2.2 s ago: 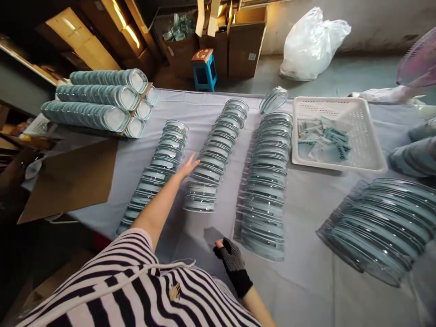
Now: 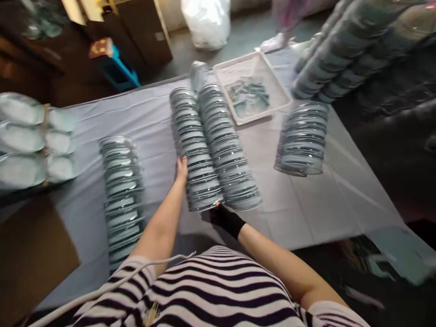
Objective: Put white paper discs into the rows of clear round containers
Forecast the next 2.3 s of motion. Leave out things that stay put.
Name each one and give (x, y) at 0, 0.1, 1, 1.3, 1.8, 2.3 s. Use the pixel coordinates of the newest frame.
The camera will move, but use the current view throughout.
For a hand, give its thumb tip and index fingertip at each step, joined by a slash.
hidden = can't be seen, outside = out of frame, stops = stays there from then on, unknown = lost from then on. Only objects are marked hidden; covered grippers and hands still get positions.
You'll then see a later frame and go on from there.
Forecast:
row of clear round containers: (195, 150) (194, 152) (186, 154) stops
row of clear round containers: (123, 200) (123, 200) (121, 204) (126, 202) (157, 198) (164, 195)
left hand: (184, 159)/(180, 156) (180, 161)/(175, 158) (94, 198)/(90, 194) (112, 179)/(105, 173) (148, 173)/(142, 164) (148, 179)/(140, 172)
right hand: (216, 204)/(212, 210) (215, 207)/(211, 213) (123, 291)/(107, 272) (123, 282)/(113, 259) (165, 264)/(148, 251) (177, 262)/(166, 249)

